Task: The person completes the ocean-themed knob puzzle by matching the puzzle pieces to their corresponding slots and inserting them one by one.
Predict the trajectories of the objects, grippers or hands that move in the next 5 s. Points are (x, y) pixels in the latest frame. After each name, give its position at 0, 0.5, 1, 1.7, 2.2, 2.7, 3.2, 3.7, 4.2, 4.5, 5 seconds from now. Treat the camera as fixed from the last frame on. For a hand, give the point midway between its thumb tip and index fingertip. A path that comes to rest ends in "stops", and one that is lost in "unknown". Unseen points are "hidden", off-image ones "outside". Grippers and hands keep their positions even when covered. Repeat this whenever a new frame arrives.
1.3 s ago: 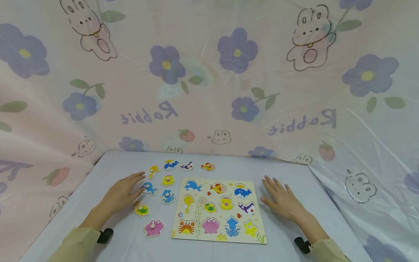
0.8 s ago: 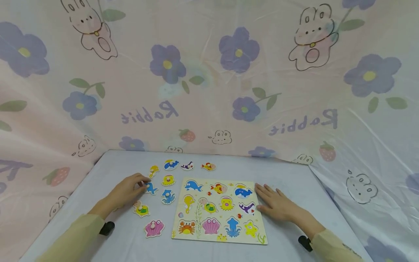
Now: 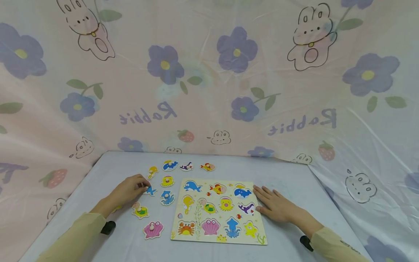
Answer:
light blue dolphin puzzle piece: (149, 190) (152, 188) (165, 183) (187, 183) (192, 186) stops
left hand: (149, 190) (151, 188) (164, 184) (184, 184) (192, 186) (194, 187) (194, 187) (194, 184) (182, 172) (170, 168) (160, 167)

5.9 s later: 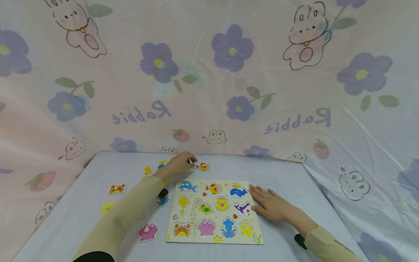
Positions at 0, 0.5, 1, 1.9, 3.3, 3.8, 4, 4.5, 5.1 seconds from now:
orange fish puzzle piece: (203, 167) (205, 167) (204, 167) (205, 167) (213, 189) stops
left hand: (197, 165) (205, 167) (205, 168) (207, 167) (217, 190) (217, 191) (217, 191) (216, 188) (193, 167)

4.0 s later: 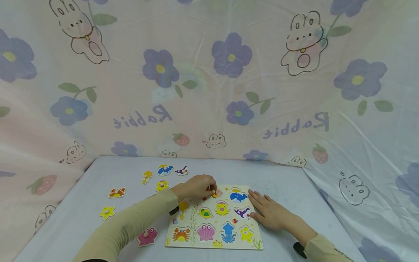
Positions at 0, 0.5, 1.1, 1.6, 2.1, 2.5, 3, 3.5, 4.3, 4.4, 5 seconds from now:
blue whale puzzle piece: (165, 170) (165, 170) (165, 170) (166, 170) (166, 169) (167, 169) (166, 169) (169, 167) (197, 170) (201, 172) (222, 183)
left hand: (217, 195) (216, 192) (194, 171) (173, 169) (167, 169) (167, 170) (167, 170) (169, 167) (197, 172) (201, 173) (223, 184)

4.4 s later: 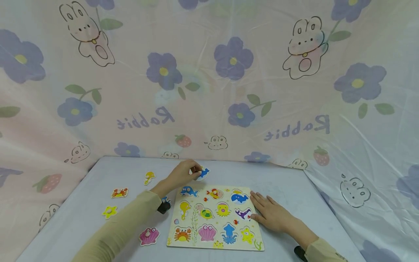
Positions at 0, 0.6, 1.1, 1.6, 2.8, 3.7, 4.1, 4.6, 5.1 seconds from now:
blue whale puzzle piece: (202, 172) (224, 184) (236, 193) (240, 197) stops
left hand: (203, 174) (225, 185) (237, 193) (242, 196) (243, 199) (239, 188) (222, 177) (186, 169) (159, 169)

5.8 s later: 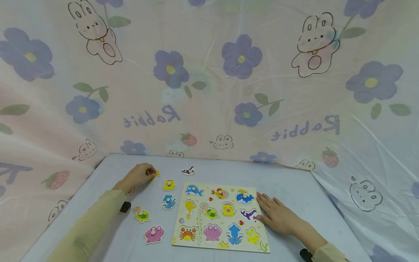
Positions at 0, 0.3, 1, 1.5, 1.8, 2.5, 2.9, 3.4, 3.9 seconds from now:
yellow seahorse puzzle piece: (155, 175) (155, 175) (157, 174) (171, 176) (178, 180) (190, 205) (190, 208) stops
left hand: (155, 177) (155, 177) (158, 176) (172, 178) (179, 184) (191, 207) (191, 211) (192, 212) (181, 194)

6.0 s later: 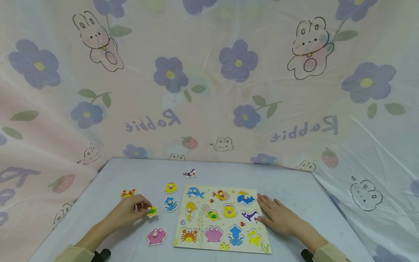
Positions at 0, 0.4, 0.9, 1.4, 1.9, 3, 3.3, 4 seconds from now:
green turtle puzzle piece: (151, 211) (164, 207) (183, 206) (199, 210) (208, 213) stops
left hand: (151, 211) (163, 208) (182, 207) (199, 211) (208, 214) (214, 216) (213, 211) (181, 186)

